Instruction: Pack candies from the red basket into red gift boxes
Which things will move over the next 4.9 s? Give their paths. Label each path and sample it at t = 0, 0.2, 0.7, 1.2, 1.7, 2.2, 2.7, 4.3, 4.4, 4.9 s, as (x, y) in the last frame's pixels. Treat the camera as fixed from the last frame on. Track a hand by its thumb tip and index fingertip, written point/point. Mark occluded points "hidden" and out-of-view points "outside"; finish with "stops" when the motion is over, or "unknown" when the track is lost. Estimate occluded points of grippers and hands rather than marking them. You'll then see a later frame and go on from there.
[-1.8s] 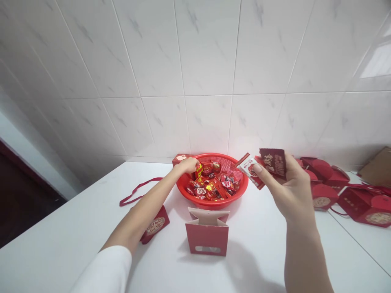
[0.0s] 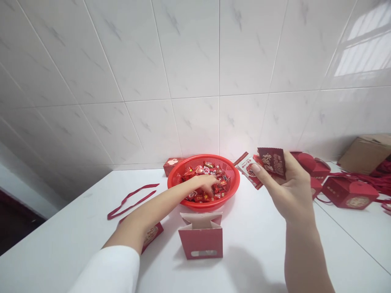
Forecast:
bunch of dark red and white candy packets: (263, 165) (261, 166) (263, 165) (258, 166) (255, 164) (258, 165) (244, 165) (212, 171) (213, 171) (215, 174)
small red and white wrapped candy: hidden hidden hidden hidden hidden (212, 181) (201, 177) (201, 171) (201, 172) (202, 175)
left hand: (211, 198)/(220, 189) (205, 186)/(212, 183) (197, 172)/(200, 168) (213, 195)/(214, 193) (203, 188)/(207, 189) (213, 180)/(212, 185) (201, 174)/(207, 172) (207, 176)/(203, 166) (208, 177)/(204, 166) (208, 180)/(208, 165)
right hand: (252, 164)/(257, 158) (251, 164)/(255, 158) (254, 163)/(257, 156) (250, 164)/(253, 158) (246, 163)/(250, 156) (249, 161)/(253, 157) (237, 164)/(239, 160) (215, 165)/(206, 167) (211, 167)/(205, 168) (207, 172)/(208, 169)

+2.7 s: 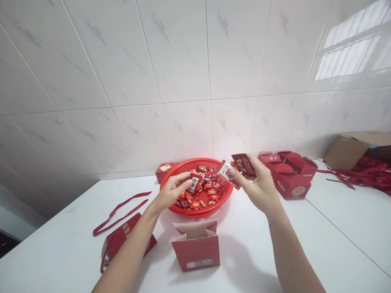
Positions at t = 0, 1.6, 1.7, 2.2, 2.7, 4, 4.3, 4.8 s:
red gift bag with window: (197, 249) (197, 249) (197, 249) (197, 249) (197, 249) (205, 253) (205, 252) (205, 246)
bunch of dark red and white candy packets: (237, 168) (206, 176) (206, 176) (209, 179) (213, 176) (210, 223) (204, 255) (204, 251)
left hand: (194, 180)/(201, 177) (201, 182)/(196, 171) (202, 182)/(198, 172) (202, 186)/(202, 170) (194, 184)/(195, 165) (203, 270)/(208, 236) (202, 272)/(212, 232) (201, 264)/(209, 223)
right hand: (230, 168)/(232, 164) (208, 170)/(200, 172) (204, 173)/(199, 174) (200, 178)/(201, 174) (207, 174)/(209, 169) (199, 238)/(198, 221) (196, 247)/(197, 231) (204, 225)/(198, 227)

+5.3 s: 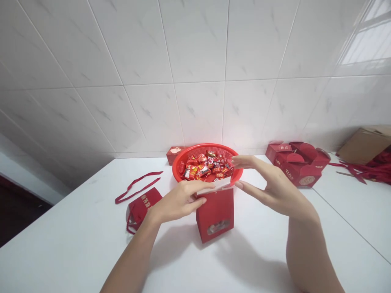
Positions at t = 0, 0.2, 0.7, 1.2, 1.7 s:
red gift bag with window: (215, 212) (210, 197) (217, 209) (216, 213) (245, 174)
left hand: (205, 199)/(217, 186) (194, 182)/(194, 157) (195, 178)/(197, 163) (193, 183)/(200, 179) (191, 179)/(196, 160)
right hand: (237, 182)/(229, 160) (222, 182)/(219, 152) (223, 166)/(218, 171) (222, 168)/(219, 175) (274, 145)/(268, 148)

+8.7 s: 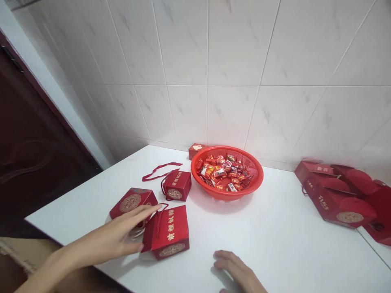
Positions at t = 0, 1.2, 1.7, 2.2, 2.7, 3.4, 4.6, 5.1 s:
red gift box with white interior and cord handle: (166, 233) (200, 226) (199, 233) (198, 237) (204, 235) (202, 242) (202, 233) (205, 225)
left hand: (144, 241)/(159, 209) (204, 201)/(184, 212) (204, 201)/(190, 219) (206, 226)/(209, 215) (183, 236)/(202, 203) (189, 271)/(198, 206) (189, 260)/(194, 197) (198, 240)/(200, 193)
right hand: (221, 290)/(214, 267) (199, 243)/(212, 198) (194, 254)/(198, 218) (198, 250)/(208, 218) (225, 246)/(223, 219) (221, 245)/(220, 218) (219, 244)/(215, 220) (243, 184)/(235, 178)

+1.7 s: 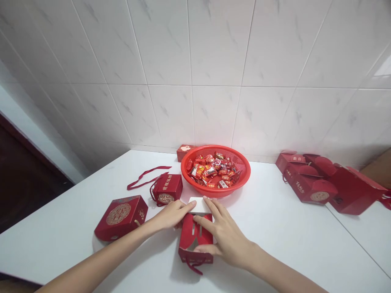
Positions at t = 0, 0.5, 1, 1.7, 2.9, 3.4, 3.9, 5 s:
red gift box with white interior and cord handle: (196, 234) (196, 238) (201, 235) (200, 242) (199, 233) (201, 225) stops
left hand: (199, 202)/(186, 221) (202, 225)/(205, 214) (181, 240)/(196, 204) (190, 273)/(193, 207) (188, 263)/(188, 199) (196, 241)/(193, 194) (199, 183)/(202, 182) (208, 188)/(214, 190)
right hand: (193, 255)/(194, 219) (197, 250)/(204, 218) (223, 241)/(219, 216) (219, 240)/(216, 216) (216, 241)/(211, 218) (234, 180)/(226, 175) (211, 186)/(214, 182) (223, 166)/(221, 162)

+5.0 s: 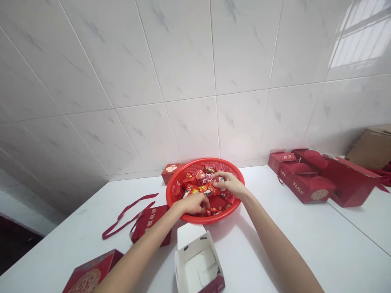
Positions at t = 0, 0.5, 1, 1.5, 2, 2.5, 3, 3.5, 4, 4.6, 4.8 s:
bunch of red, gold and white candies: (219, 181) (220, 179) (217, 183) (216, 181) (219, 174) stops
left hand: (203, 213)/(210, 213) (207, 187)/(209, 186) (200, 180)/(200, 180) (205, 182)/(203, 174) (209, 217)/(214, 209) (209, 216)/(211, 215) (206, 211)/(211, 209) (203, 195)/(211, 191) (198, 218)/(206, 210) (200, 217)/(207, 219) (214, 215)/(208, 220)
right hand: (214, 186)/(212, 180) (217, 183)/(213, 168) (217, 188)/(211, 178) (215, 181)/(214, 177) (220, 172)/(221, 170) stops

